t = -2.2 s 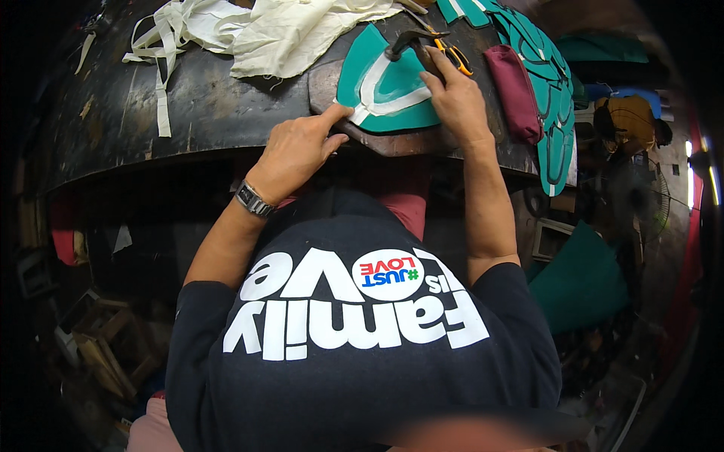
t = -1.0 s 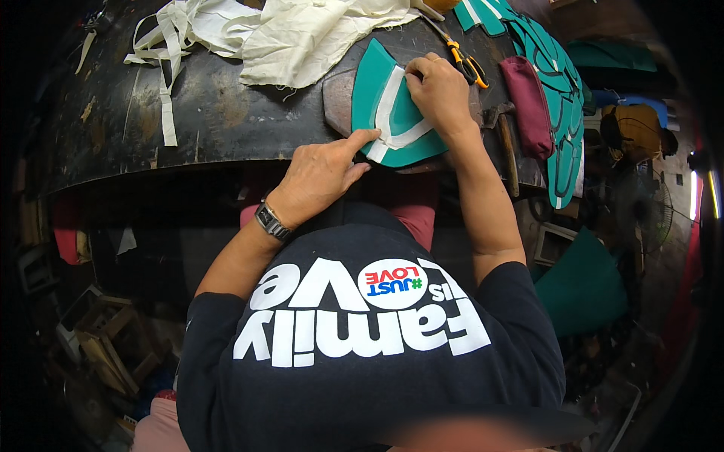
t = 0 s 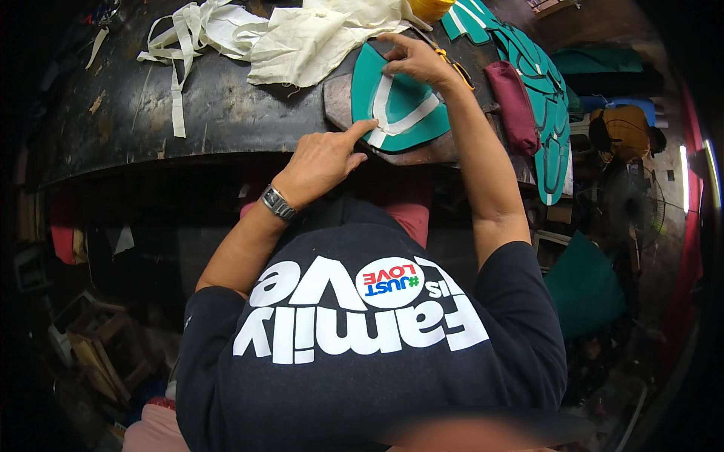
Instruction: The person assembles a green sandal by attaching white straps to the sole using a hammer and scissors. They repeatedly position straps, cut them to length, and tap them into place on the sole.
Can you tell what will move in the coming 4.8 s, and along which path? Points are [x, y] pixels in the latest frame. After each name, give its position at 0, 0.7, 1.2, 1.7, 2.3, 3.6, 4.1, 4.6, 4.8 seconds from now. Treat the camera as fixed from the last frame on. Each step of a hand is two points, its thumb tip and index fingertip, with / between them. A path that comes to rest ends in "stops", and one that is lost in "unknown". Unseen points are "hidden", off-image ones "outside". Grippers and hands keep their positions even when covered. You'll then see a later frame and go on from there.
green shoe upper with V-shaped white tape: [396, 102] [496, 5] [469, 4] [469, 4] hidden hidden hidden hidden hidden
green shoe upper with black edging: [552, 169] [552, 169] [552, 169] [552, 169] [566, 173] [396, 96] [387, 98] stops
white fabric tape strip: hidden [323, 160] [326, 160] [319, 163] [325, 159] [398, 156] [403, 142] [394, 133] [398, 133]
left hand: [363, 158]/[373, 121] [346, 121]/[351, 101] [338, 127]/[346, 116] [327, 130]/[334, 123] [338, 124]/[346, 110] [386, 159]/[389, 115] [350, 133]/[350, 99] stops
right hand: [384, 67]/[380, 34] [529, 31]/[533, 34] [518, 51]/[523, 45] [530, 71]/[537, 68] [578, 181]/[592, 181] [421, 137]/[411, 132] [373, 115]/[377, 116] [366, 108]/[370, 113] [367, 108]/[370, 112]

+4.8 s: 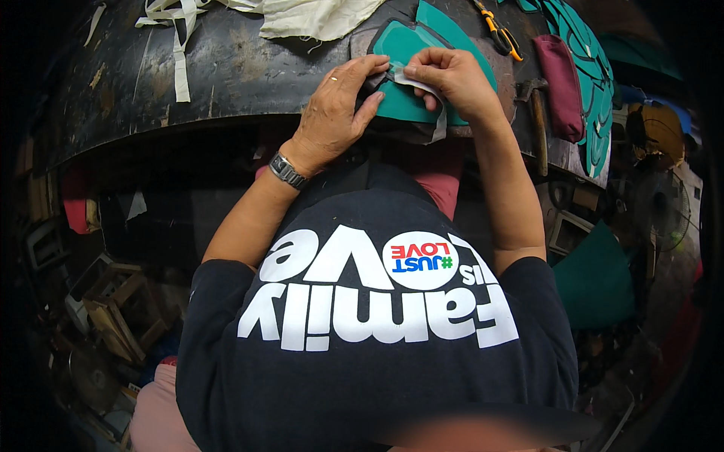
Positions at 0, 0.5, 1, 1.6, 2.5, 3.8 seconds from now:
white fabric tape strip: [436, 99] [436, 105] [443, 93] [443, 93] [467, 96] [471, 95]
left hand: [381, 96]/[384, 61] [378, 98]/[392, 77] [380, 106]/[400, 77] [418, 123]/[421, 76] [444, 146]/[460, 96] [461, 143]/[469, 94]
right hand: [401, 68]/[404, 72] [398, 75]/[403, 67] [442, 94]/[441, 76] [438, 93]/[446, 77] [473, 97]/[481, 100] [473, 90]/[484, 95]

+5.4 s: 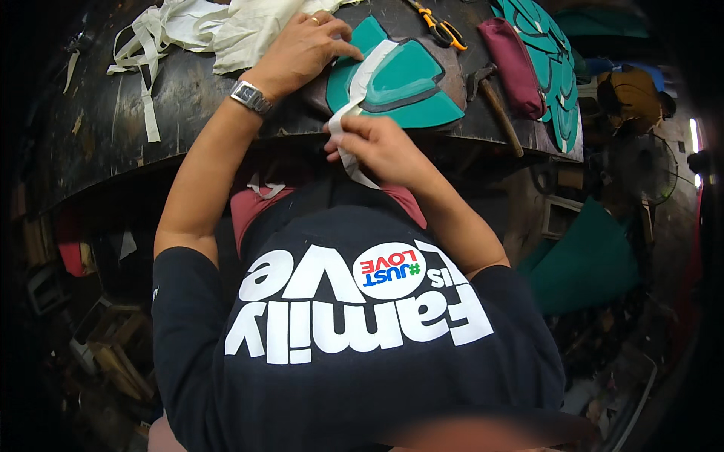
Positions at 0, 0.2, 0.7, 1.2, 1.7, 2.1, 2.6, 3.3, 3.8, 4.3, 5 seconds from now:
white fabric tape strip: [338, 122] [349, 118] [349, 118] [343, 121] [350, 120] [346, 121] [340, 129] [334, 151] [332, 152] [431, 91] [425, 91]
yellow and black scissors: [433, 23] [433, 23] [432, 19] [403, 150] [404, 160] [393, 151] [397, 155] [394, 178] [389, 171] [465, 43] [466, 45]
left hand: [337, 53]/[356, 50] [337, 60]/[358, 52] [366, 124]/[362, 69] [347, 148]/[334, 92] [350, 134]/[345, 81] [346, 137]/[342, 77] [338, 141]/[353, 112] [325, 171]/[348, 141] [319, 173]/[338, 153] [423, 90]/[440, 63] [424, 89]/[420, 50]
right hand: [336, 125]/[335, 135] [367, 127]/[379, 127] [445, 28]/[443, 11] [428, 180]/[410, 149] [440, 174]/[405, 161] [429, 166]/[396, 153] [425, 178]/[399, 153] [409, 213]/[398, 175] [403, 200]/[399, 164] [476, 60]/[478, 45] [453, 62]/[456, 47]

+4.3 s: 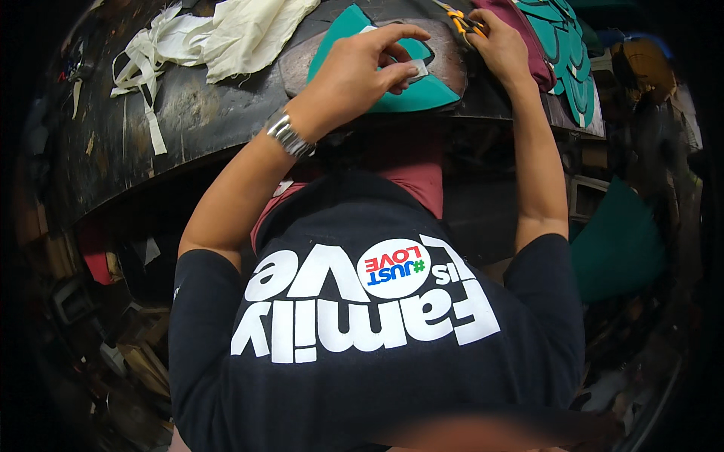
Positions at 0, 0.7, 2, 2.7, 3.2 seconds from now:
white fabric tape strip: [416, 70] [418, 73] [392, 85] [393, 88] [385, 92]
left hand: [412, 70]/[426, 40] [420, 70]/[411, 31] [376, 95]/[380, 66] [380, 98]/[387, 73] [367, 97]/[375, 63]
right hand: [474, 35]/[474, 19] [447, 40]/[447, 23] [431, 74]/[420, 69] [431, 83]/[417, 73] [407, 112]/[398, 89]

